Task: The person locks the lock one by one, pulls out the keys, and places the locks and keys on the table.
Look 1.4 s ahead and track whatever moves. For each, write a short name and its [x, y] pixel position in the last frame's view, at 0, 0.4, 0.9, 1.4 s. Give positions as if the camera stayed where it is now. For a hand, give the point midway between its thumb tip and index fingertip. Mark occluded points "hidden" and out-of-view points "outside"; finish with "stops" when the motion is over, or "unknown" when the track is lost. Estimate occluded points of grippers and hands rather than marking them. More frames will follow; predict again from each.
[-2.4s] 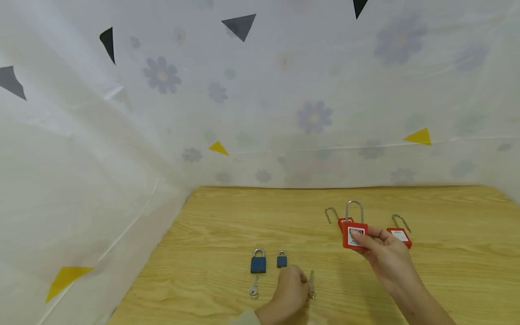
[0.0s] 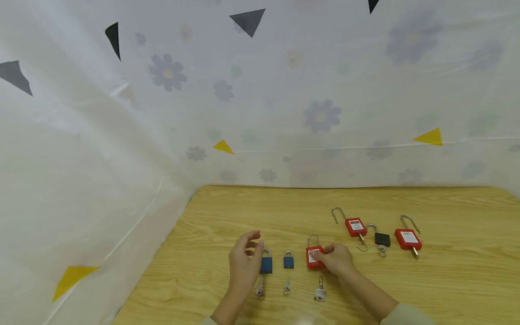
left hand: [264, 238] [263, 236] [261, 236] [253, 234]
right hand: [320, 253] [321, 253] [318, 256] [330, 241]

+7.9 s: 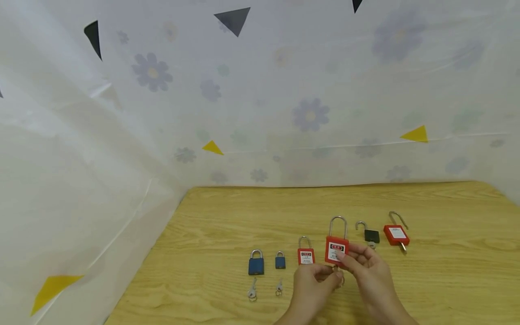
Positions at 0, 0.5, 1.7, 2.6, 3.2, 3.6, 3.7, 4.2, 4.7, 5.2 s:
red padlock: [337, 250] [340, 251] [346, 246] [366, 229] [372, 234] [372, 236] [371, 237] [367, 241] [361, 246] hidden
silver keys on large ring: [336, 273] [340, 275] [350, 271] [346, 282] [340, 288] [340, 292] [340, 293] [343, 296] stops
left hand: [345, 274] [347, 274] [358, 273] [352, 285] [341, 296] [343, 301] [343, 303] [344, 303] [320, 241] unknown
right hand: [343, 248] [346, 248] [354, 242] [375, 228] [382, 234] [382, 236] [380, 237] [377, 239] [368, 244] unknown

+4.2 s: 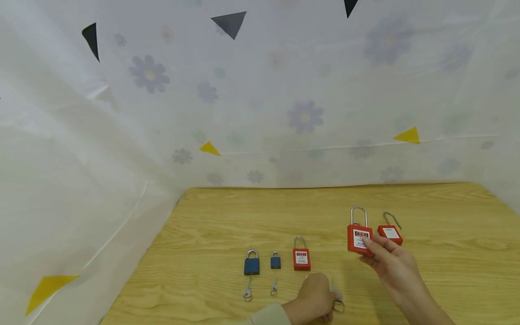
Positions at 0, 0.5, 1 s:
left hand: [338, 302] [314, 239] unknown

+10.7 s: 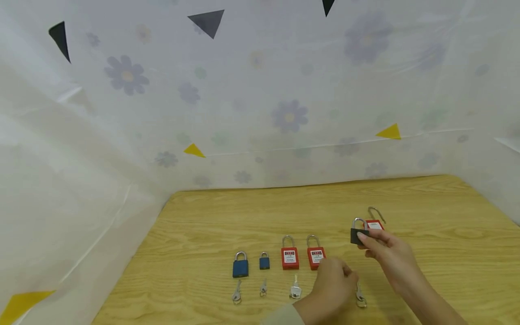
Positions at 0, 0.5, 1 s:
black padlock: [359, 236] [345, 250] hidden
left hand: [359, 278] [308, 232] unknown
right hand: [359, 234] [349, 249] unknown

